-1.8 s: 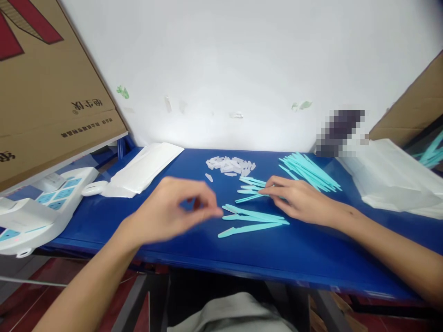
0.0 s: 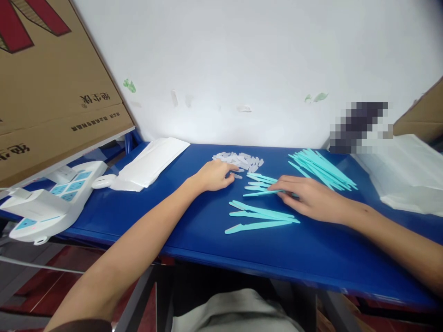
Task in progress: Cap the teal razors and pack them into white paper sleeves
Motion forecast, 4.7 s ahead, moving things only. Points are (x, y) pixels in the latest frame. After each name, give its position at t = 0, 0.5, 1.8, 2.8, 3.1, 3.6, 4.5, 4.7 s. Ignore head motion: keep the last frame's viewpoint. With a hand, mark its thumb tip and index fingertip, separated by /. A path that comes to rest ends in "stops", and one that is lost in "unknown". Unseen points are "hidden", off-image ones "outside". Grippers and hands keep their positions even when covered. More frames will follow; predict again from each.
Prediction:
clear razor cap: (237, 176) (238, 180) (239, 189) (240, 190) (241, 191) (243, 191) hidden hidden
left hand: (232, 176)/(238, 171) (236, 183)/(236, 181) (237, 186)/(244, 182) (237, 194)/(242, 186) (237, 193)/(238, 191) (240, 194)/(238, 193) (234, 172)/(230, 178) (217, 163)/(215, 169)
right hand: (280, 194)/(268, 193) (281, 193)/(268, 193) (282, 194)/(263, 190) (279, 194)/(263, 190) (280, 194)/(264, 189) (279, 196)/(263, 192) (281, 196)/(274, 193) (279, 195)/(277, 196)

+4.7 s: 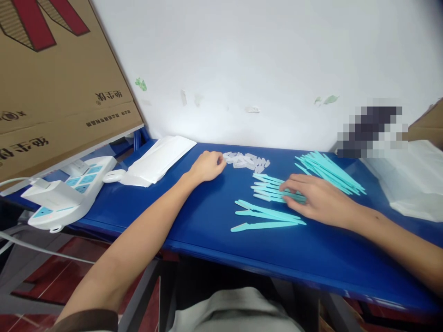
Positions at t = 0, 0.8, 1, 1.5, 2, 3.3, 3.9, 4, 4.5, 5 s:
teal razor: (267, 210) (267, 210) (267, 211) (272, 200) (271, 186) (283, 173) (278, 182) (278, 182) hidden hidden
clear razor cap: hidden hidden hidden (245, 185) (244, 184) (248, 185) (244, 185) (242, 188) (246, 197) (248, 198)
left hand: (223, 162)/(221, 168) (228, 164)/(231, 159) (237, 171)/(242, 166) (239, 174)/(246, 178) (235, 181)/(243, 180) (244, 181)/(250, 185) (238, 186)/(242, 190) (236, 189)/(240, 193) (242, 199)/(242, 197) (244, 200)/(243, 197)
right hand: (285, 196)/(283, 197) (279, 213)/(269, 211) (281, 210)/(266, 209) (281, 203)/(272, 203) (286, 188)/(273, 187) (290, 178)/(283, 174) (288, 186)/(278, 184) (290, 188)/(277, 185) (293, 199)/(272, 197) (289, 202)/(268, 201)

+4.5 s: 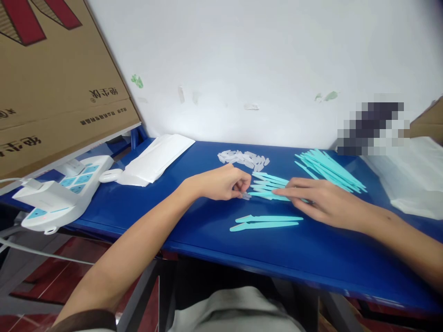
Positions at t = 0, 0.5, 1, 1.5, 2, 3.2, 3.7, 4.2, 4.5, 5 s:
teal razor: (268, 219) (268, 219) (268, 219) (268, 219) (268, 219) (253, 217) (252, 214) (259, 196) stops
teal razor: (265, 224) (265, 224) (265, 224) (265, 224) (265, 224) (254, 224) (253, 217) (259, 199) stops
clear razor cap: hidden hidden hidden hidden hidden hidden (235, 172) (239, 196) (244, 199) (246, 200)
left hand: (242, 198)/(241, 196) (244, 199)/(242, 197) (249, 199)/(245, 198) (255, 166)/(240, 181) (258, 173)/(245, 185) (219, 163)/(225, 162) (234, 174)/(235, 177) (235, 199)/(239, 199) (240, 203)/(243, 203) (241, 201)/(244, 203)
right hand: (293, 197)/(271, 195) (289, 201)/(268, 200) (276, 203)/(260, 200) (287, 191)/(273, 185) (287, 186)/(279, 184) (275, 224)/(258, 220) (279, 220)/(258, 217) (289, 205)/(264, 201) (292, 202)/(266, 200) (289, 205)/(266, 203)

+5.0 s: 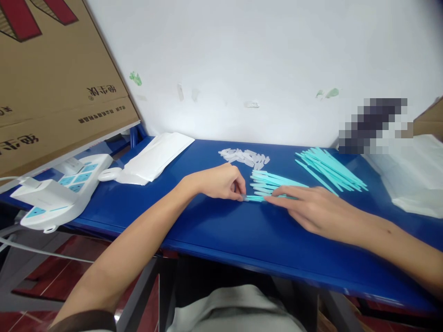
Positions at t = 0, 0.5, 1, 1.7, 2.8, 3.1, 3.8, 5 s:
bundle of capped teal razors: (277, 182) (277, 182) (277, 182) (277, 182) (272, 171) (311, 164) hidden (309, 161)
left hand: (241, 200)/(244, 201) (242, 201)/(246, 202) (256, 206)/(256, 204) (231, 154)/(226, 165) (221, 150)/(220, 158) (294, 151)/(305, 140) (373, 145)/(317, 173) (185, 155)/(166, 139)
right hand: (289, 204)/(266, 202) (283, 205)/(266, 202) (278, 204)/(262, 196) (291, 179)/(290, 179) (270, 179)/(272, 179) (263, 181)/(279, 180) (268, 185)/(281, 193) (269, 173)/(285, 184)

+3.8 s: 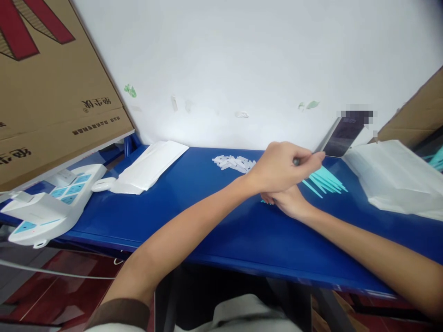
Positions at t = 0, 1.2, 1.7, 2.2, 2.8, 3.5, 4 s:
bundle of capped teal razors: hidden (284, 171) (270, 182) (258, 187) (264, 163) (283, 174) (295, 190)
white paper sleeve: (152, 166) (159, 161) (170, 119) (219, 152) (226, 188) (238, 187) (242, 190)
left hand: (340, 154)/(298, 179) (180, 163)/(161, 147) (174, 108)/(195, 119) (221, 143)/(227, 145) (220, 180)/(220, 167) (230, 183)/(229, 167) (235, 188)/(234, 172)
right hand: (258, 190)/(270, 197) (258, 179)/(273, 189) (252, 189)/(273, 196) (267, 186)/(270, 192) (256, 152)/(259, 156) (286, 161)/(279, 159) (286, 181)/(285, 187)

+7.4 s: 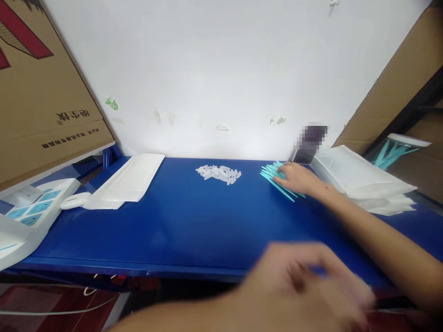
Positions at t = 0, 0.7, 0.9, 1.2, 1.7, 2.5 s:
bunch of uncapped teal razors: (280, 180) (252, 194) (241, 206) (229, 213) (234, 212) (232, 213)
left hand: (328, 254)/(315, 271) (188, 165)/(183, 176) (192, 168)/(191, 174) (196, 172)/(197, 179) (210, 182)/(200, 190) (215, 190)/(202, 196)
right hand: (274, 176)/(278, 176) (253, 203)/(247, 196) (248, 216)/(238, 211) (238, 225)/(227, 219) (245, 208)/(233, 207) (241, 227)/(234, 225)

